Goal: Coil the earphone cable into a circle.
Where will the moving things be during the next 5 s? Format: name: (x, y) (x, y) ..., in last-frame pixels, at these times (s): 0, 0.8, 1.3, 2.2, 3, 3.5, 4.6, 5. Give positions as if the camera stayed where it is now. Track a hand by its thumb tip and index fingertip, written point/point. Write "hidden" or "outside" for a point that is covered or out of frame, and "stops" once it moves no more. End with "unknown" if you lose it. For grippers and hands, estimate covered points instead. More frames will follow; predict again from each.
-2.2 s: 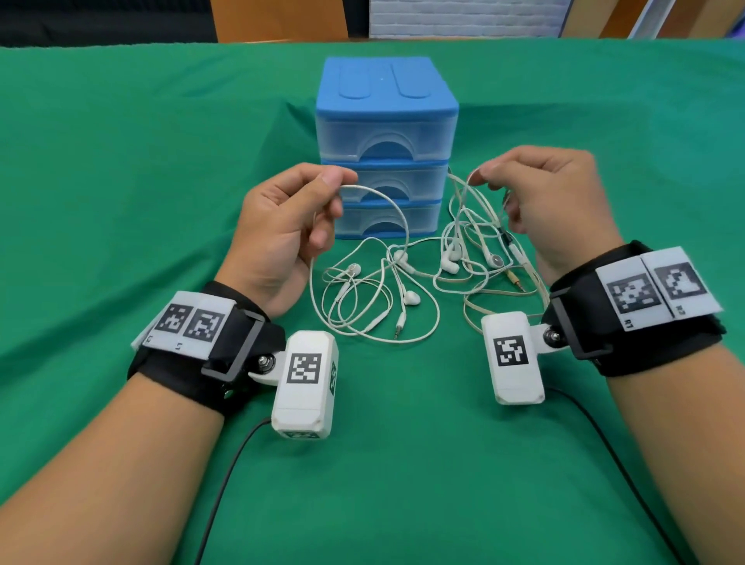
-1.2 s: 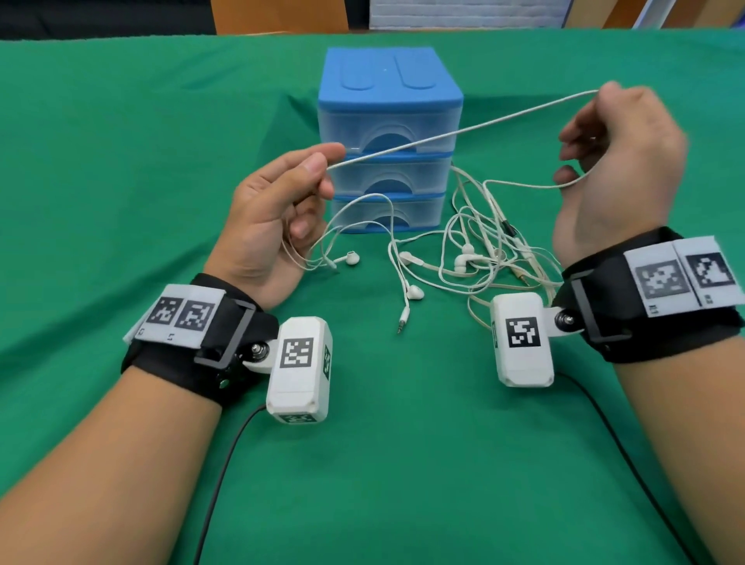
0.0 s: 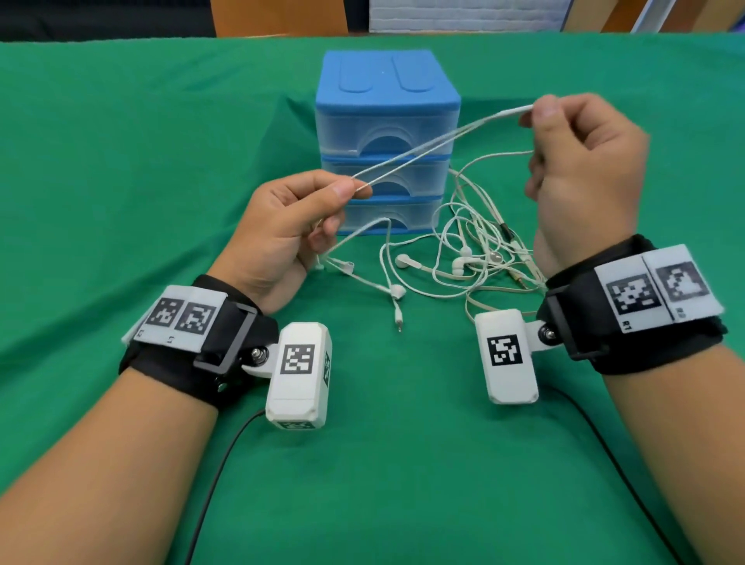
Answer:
white earphones with round cable: (402, 186) (379, 210) (387, 194) (423, 181) (380, 247) (380, 214) (377, 206) (368, 176)
left hand: (347, 191)/(361, 195) (369, 207)/(360, 208) (353, 206)/(346, 222) (323, 183)/(351, 203) (373, 206)/(384, 228) (331, 175)/(341, 198) (328, 162)/(340, 187) (221, 144)/(238, 156)
right hand: (542, 94)/(525, 119) (416, 184)/(401, 183) (477, 129)/(467, 155) (523, 100)/(508, 120) (399, 189)/(405, 203) (446, 173)/(456, 186) (455, 158)/(460, 179) (537, 96)/(559, 141)

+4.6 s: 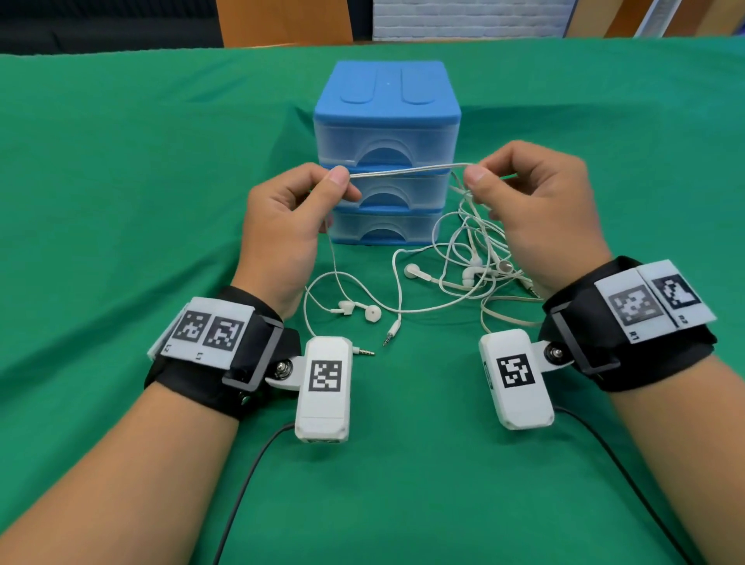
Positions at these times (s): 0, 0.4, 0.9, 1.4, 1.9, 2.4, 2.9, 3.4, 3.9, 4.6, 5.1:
white earphones with round cable: (390, 215) (381, 186) (375, 227) (380, 229) (377, 204) (357, 222) (373, 225) (392, 223) (393, 226) (382, 218) (375, 210)
left hand: (340, 172)/(353, 197) (235, 155)/(251, 167) (349, 185)/(370, 194) (373, 199)/(381, 225) (328, 165)/(371, 141) (318, 156)/(345, 137) (370, 169)/(400, 145) (395, 184)/(418, 232) (401, 198)/(425, 215) (388, 197)/(410, 170) (377, 188)/(385, 150)
right hand: (468, 167)/(472, 188) (551, 105)/(575, 150) (467, 165)/(455, 145) (422, 192)/(431, 201) (432, 200)/(444, 225) (400, 274)/(391, 284) (401, 235)/(399, 254) (441, 150)/(450, 182) (450, 149)/(453, 176) (426, 198)/(430, 232) (397, 256)/(400, 287)

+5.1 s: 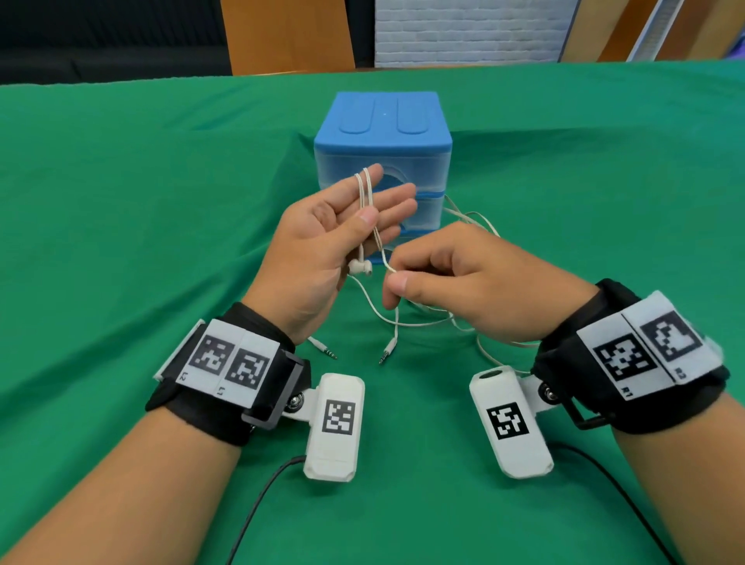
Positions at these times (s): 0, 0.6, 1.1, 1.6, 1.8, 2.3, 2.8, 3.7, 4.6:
white earphones with round cable: (370, 233) (396, 238) (349, 223) (396, 236) (384, 231) (369, 221) (406, 229) (383, 210) (384, 224)
left hand: (372, 212)/(380, 176) (396, 218)/(422, 240) (344, 188)/(356, 170) (386, 219)/(420, 241) (381, 211)/(415, 212) (372, 205)/(382, 172) (393, 217)/(425, 238) (385, 213)/(402, 194) (383, 202)/(410, 223)
right hand: (391, 276)/(394, 306) (440, 183)/(462, 220) (377, 294)/(378, 316) (430, 186)/(446, 212) (439, 188)/(445, 219) (391, 265)/(391, 293) (426, 187)/(449, 214) (403, 218)/(401, 243) (401, 233)/(422, 253)

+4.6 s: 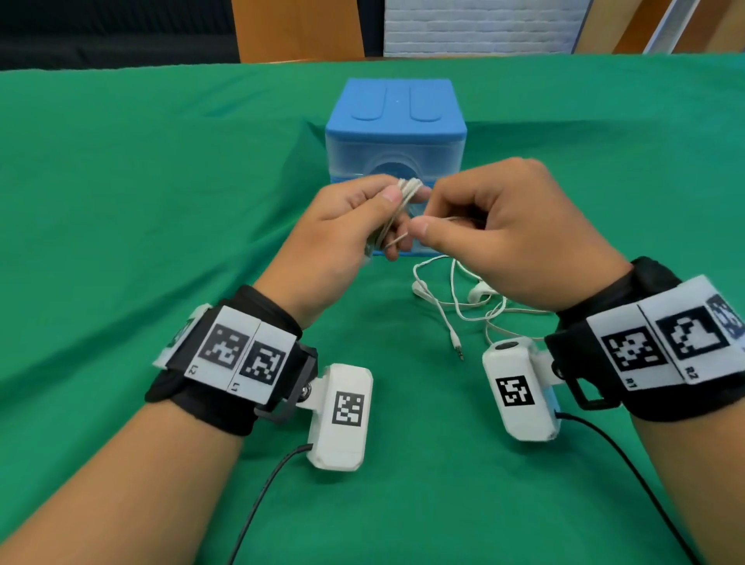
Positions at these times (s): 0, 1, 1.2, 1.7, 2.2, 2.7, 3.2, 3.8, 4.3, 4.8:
white earphones with round cable: (396, 213) (412, 246) (412, 241) (409, 240) (407, 239) (408, 235) (414, 231) (402, 236) (379, 275) (355, 292)
left hand: (396, 191)/(422, 212) (411, 235)/(401, 217) (405, 233)/(403, 218) (397, 230)/(397, 218) (396, 226)/(395, 214) (398, 222)/(397, 210) (403, 219)/(403, 206) (389, 223)/(388, 211) (376, 256)/(376, 249) (349, 273)/(354, 273)
right hand: (413, 222)/(434, 243) (420, 219)/(421, 221) (421, 212)/(418, 216) (445, 229)/(444, 231) (422, 219)/(415, 219) (423, 228)/(421, 215) (438, 217)/(438, 186) (415, 246)/(425, 210) (412, 266)/(408, 253) (414, 265)/(408, 256)

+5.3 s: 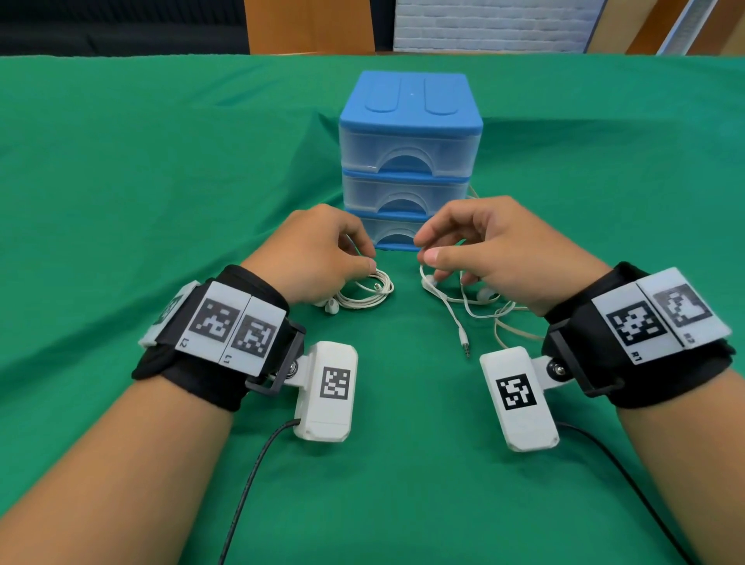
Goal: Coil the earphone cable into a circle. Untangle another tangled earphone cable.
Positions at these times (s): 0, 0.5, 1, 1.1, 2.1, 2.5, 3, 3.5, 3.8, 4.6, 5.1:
white earphones with round cable: (363, 289) (362, 289) (364, 291) (371, 279) (376, 299) (372, 308) (374, 303) (375, 302) (373, 312) stops
left hand: (378, 262)/(375, 259) (366, 275)/(371, 258) (367, 271)/(364, 269) (376, 259)/(369, 257) (366, 292)/(371, 281) (377, 289)/(373, 279) (389, 250)/(382, 256) (398, 248)/(391, 260) (388, 309)/(379, 302) (381, 321)/(387, 298) (390, 260)/(388, 262)
right hand: (425, 255)/(421, 246) (427, 252)/(423, 244) (379, 264)/(383, 261) (377, 271)/(385, 270) (437, 285)/(419, 266) (394, 265)/(401, 267) (415, 208)/(412, 241) (428, 215)/(432, 234) (418, 251)/(421, 257) (403, 286)/(393, 291) (437, 278)/(463, 275)

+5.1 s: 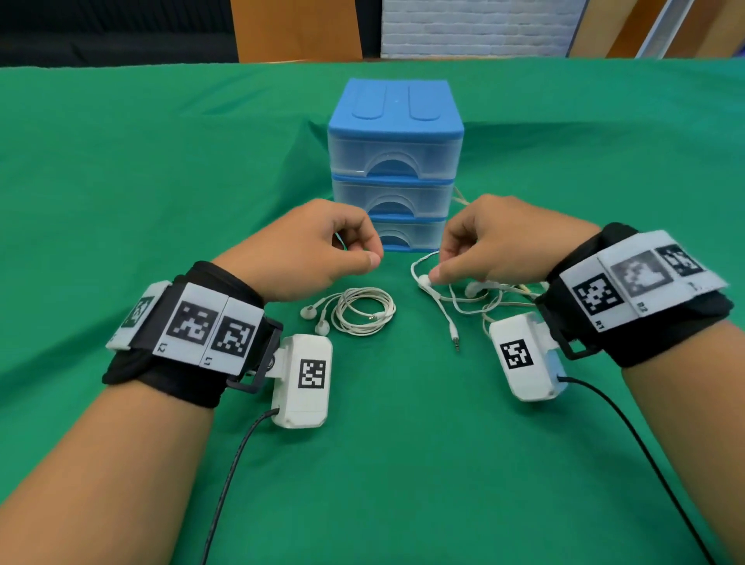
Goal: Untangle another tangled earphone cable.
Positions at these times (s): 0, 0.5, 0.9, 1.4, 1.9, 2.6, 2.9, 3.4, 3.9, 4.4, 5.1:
white earphones with flat cable: (462, 294) (462, 294) (461, 296) (491, 203) (508, 166) (501, 180) (504, 172) (508, 167) (490, 170) (477, 188) (471, 205)
left hand: (380, 259)/(378, 262) (414, 271)/(422, 263) (422, 284)/(434, 279) (392, 163)/(394, 147) (372, 140)/(388, 134) (362, 154)/(360, 165) (337, 128)/(332, 140) (352, 116)/(354, 123) (453, 170)/(466, 99) (451, 188)/(451, 218) (450, 178)/(459, 205)
right hand: (425, 276)/(450, 272) (451, 293)/(461, 288) (427, 280)/(409, 267) (480, 167)/(488, 182) (486, 79)/(497, 112) (488, 145)/(496, 154) (501, 112)/(524, 158) (490, 119)/(495, 144) (519, 32)/(510, 49) outside (465, 138)/(478, 167)

